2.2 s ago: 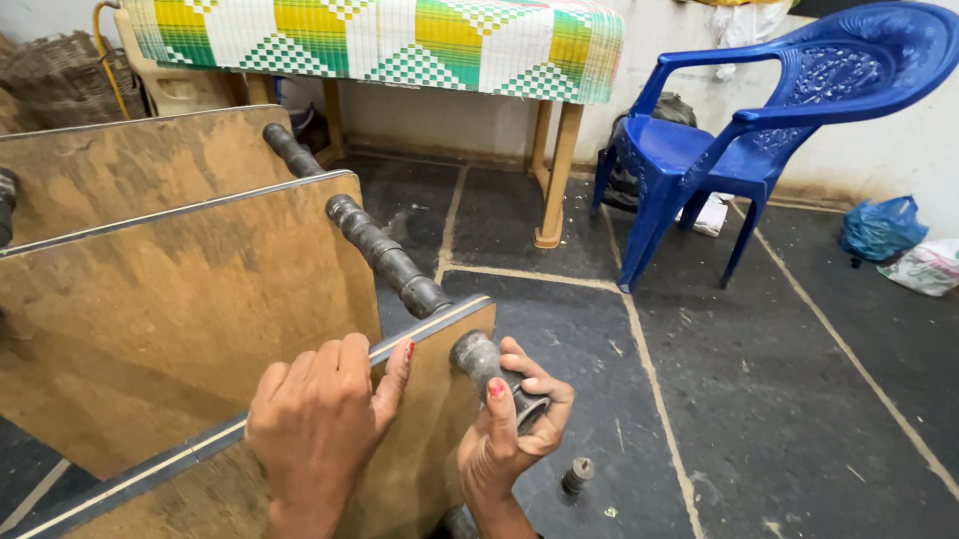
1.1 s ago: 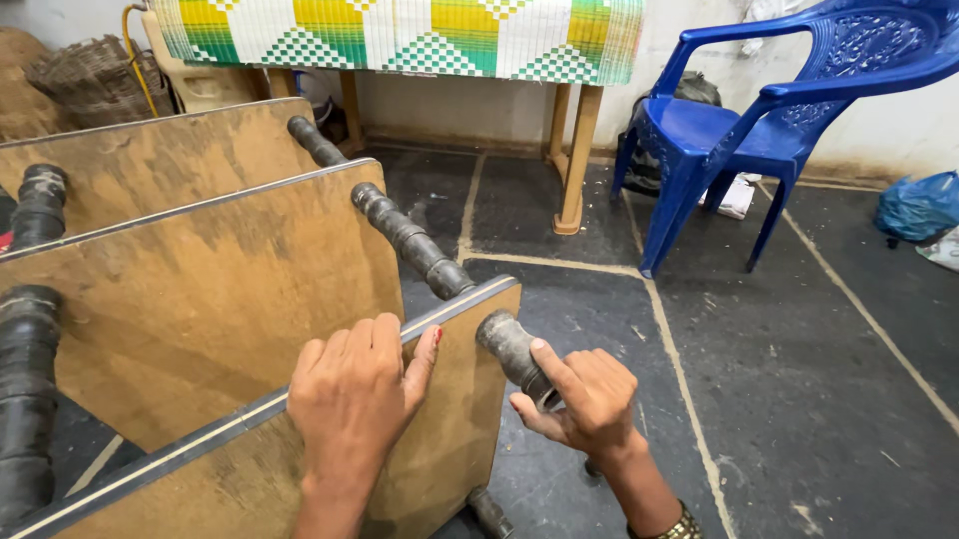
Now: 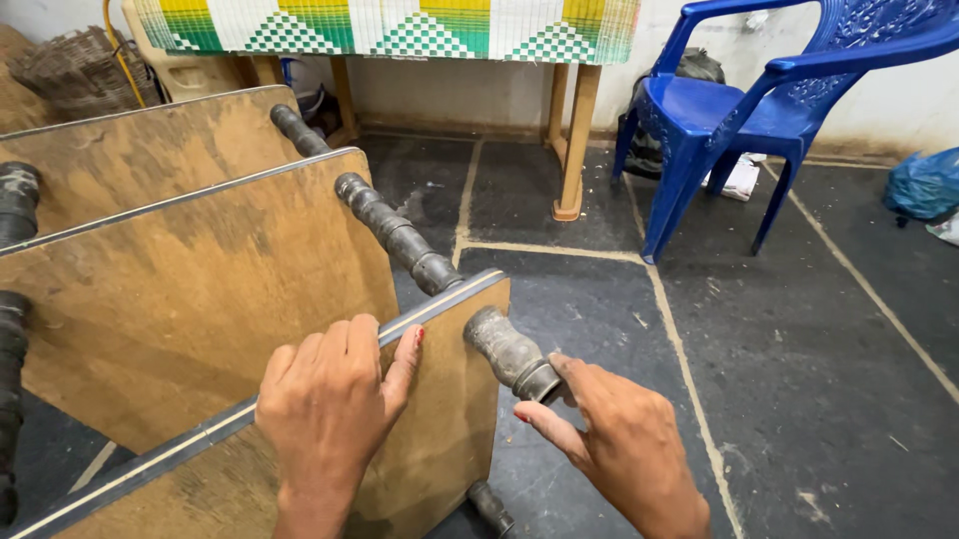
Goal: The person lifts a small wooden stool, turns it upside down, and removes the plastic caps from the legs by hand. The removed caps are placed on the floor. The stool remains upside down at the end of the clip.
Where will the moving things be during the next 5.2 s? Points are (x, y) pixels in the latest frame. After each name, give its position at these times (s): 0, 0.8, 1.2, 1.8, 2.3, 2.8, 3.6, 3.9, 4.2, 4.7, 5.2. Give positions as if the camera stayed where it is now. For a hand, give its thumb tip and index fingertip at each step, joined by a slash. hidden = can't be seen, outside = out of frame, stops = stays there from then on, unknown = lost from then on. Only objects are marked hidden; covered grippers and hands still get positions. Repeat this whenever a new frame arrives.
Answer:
right hand: (522, 412)/(559, 365) (513, 376)/(542, 341) (514, 403)/(523, 324) (522, 402)/(554, 356) (517, 426)/(559, 323) (518, 420)/(537, 324) (532, 401)/(554, 331) (516, 422)/(532, 366) (543, 381)/(565, 327) (512, 422)/(539, 335) (523, 394)/(545, 327)

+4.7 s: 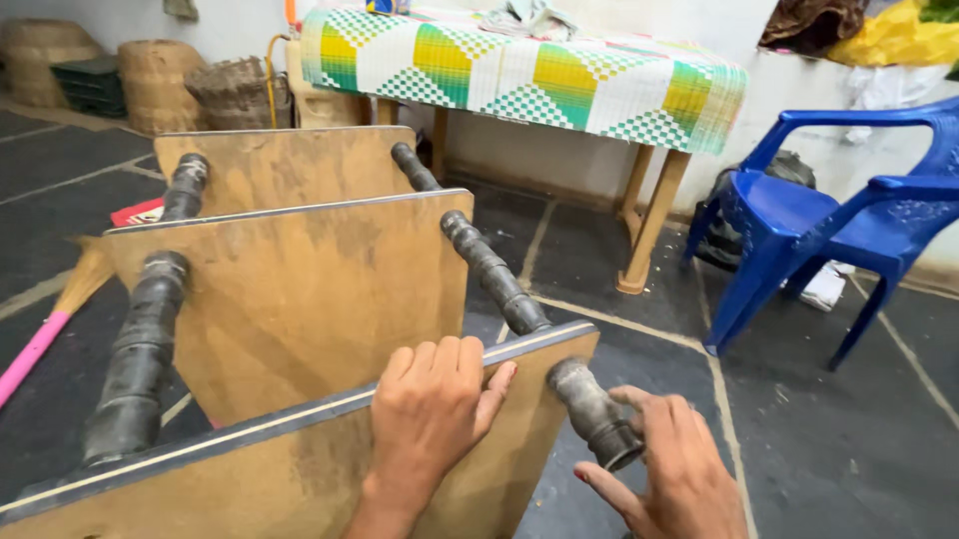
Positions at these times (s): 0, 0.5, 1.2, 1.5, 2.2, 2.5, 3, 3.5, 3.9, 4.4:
right hand: (579, 470)/(620, 390) (594, 445)/(623, 384) (614, 446)/(649, 374) (590, 475)/(640, 368) (596, 470)/(637, 387) (583, 489)/(652, 366) (589, 475)/(640, 380) (583, 460)/(623, 385) (582, 488)/(646, 381) (599, 483)/(629, 418)

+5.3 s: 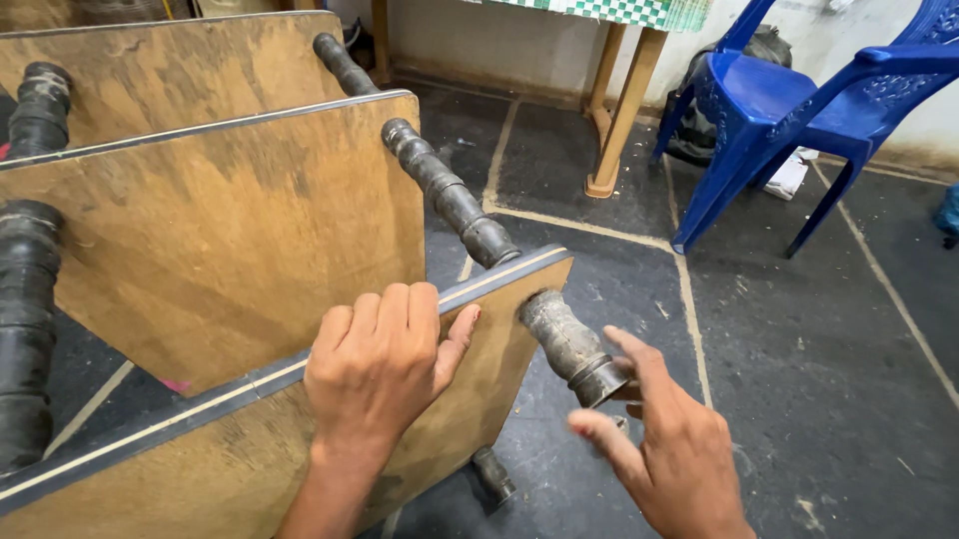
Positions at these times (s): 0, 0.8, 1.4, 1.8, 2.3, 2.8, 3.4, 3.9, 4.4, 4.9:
right hand: (563, 415)/(615, 329) (563, 411)/(623, 320) (557, 422)/(607, 321) (579, 400)/(616, 344) (556, 425)/(619, 317) (559, 419)/(607, 321) (569, 419)/(602, 321) (566, 405)/(618, 315) (566, 407)/(624, 307) (543, 433)/(626, 310)

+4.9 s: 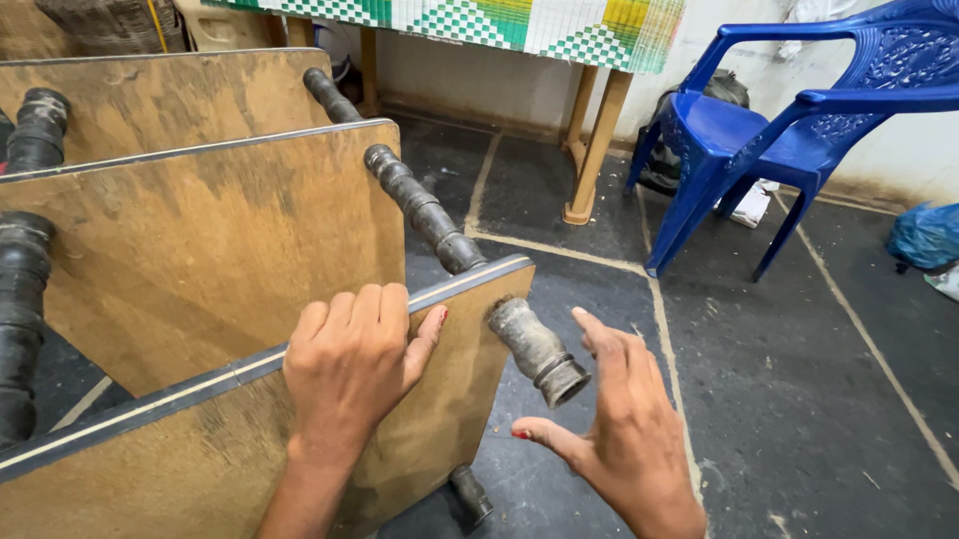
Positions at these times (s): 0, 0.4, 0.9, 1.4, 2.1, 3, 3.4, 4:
right hand: (511, 426)/(583, 311) (541, 396)/(581, 325) (529, 412)/(585, 311) (530, 418)/(570, 317) (534, 400)/(576, 322) (529, 408)/(573, 323) (514, 425)/(576, 309) (517, 409)/(568, 324)

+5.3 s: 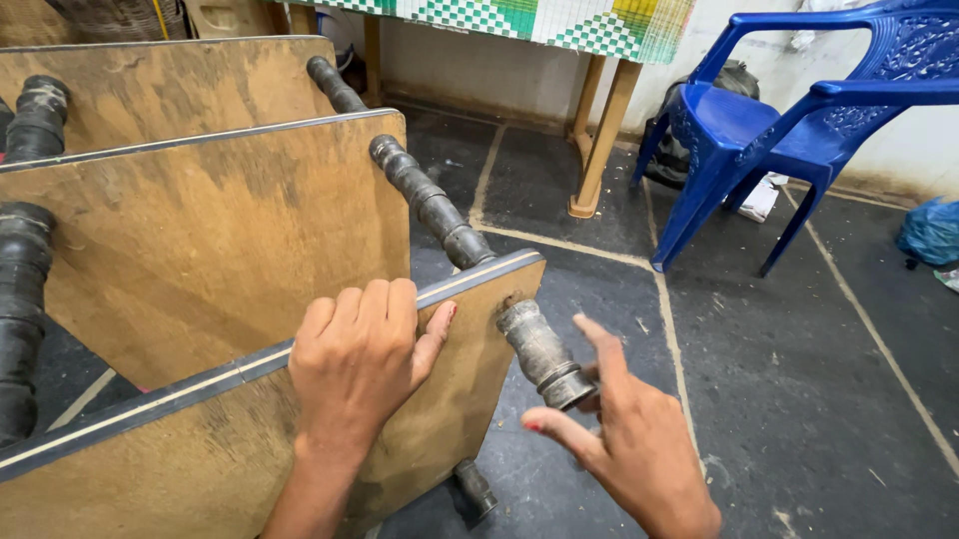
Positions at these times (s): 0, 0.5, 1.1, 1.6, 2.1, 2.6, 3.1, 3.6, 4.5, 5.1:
right hand: (526, 412)/(580, 313) (536, 406)/(580, 320) (544, 386)/(578, 314) (572, 396)/(567, 332) (536, 398)/(542, 380) (539, 390)/(580, 358) (547, 383)/(534, 404) (533, 394)/(532, 412) (538, 391)/(536, 401) (534, 401)/(589, 355)

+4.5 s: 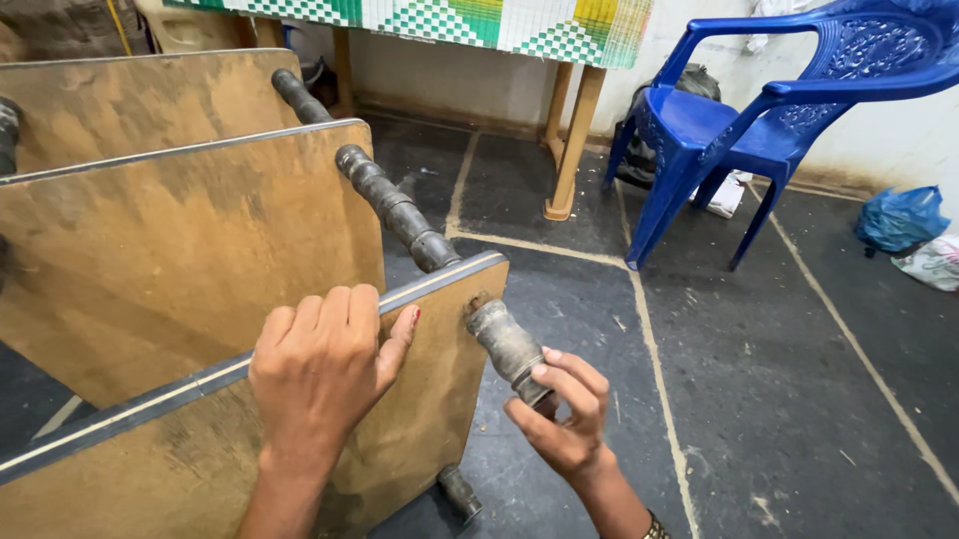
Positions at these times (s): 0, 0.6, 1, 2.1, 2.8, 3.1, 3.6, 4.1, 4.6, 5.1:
right hand: (511, 390)/(507, 399) (507, 400)/(558, 351) (531, 389)/(505, 402) (512, 401)/(534, 378) (495, 401)/(541, 338) (538, 391)/(506, 375) (480, 406)/(526, 363) (515, 396)/(515, 371) (495, 414)/(488, 417) (502, 401)/(546, 349)

